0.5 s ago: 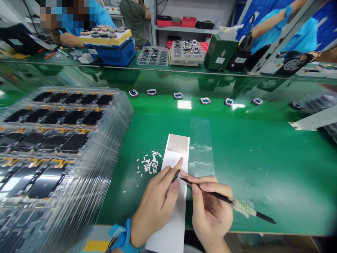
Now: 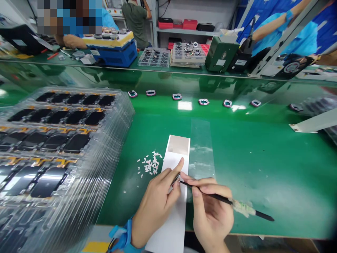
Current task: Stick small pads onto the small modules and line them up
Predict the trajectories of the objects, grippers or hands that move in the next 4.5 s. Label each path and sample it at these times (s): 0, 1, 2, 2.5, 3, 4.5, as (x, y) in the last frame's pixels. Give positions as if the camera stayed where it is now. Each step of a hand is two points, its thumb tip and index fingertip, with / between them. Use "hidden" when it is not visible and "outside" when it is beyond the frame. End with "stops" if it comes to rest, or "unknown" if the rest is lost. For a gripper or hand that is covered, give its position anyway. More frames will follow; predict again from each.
black tweezers with taped handle: (227, 201) (185, 95) (182, 145) (179, 212) (167, 206) (183, 169)
small black screen module with orange flex cable: (175, 180) (173, 101) (158, 102) stops
small black screen module with orange flex cable: hidden hidden outside (137, 194) (149, 181) (151, 180)
left hand: (176, 180)/(185, 157) (96, 234)/(100, 218) outside (159, 183)/(160, 190) (161, 179)/(163, 184) (156, 179)/(157, 179)
right hand: (196, 189)/(202, 191) (178, 101)/(182, 102) unknown

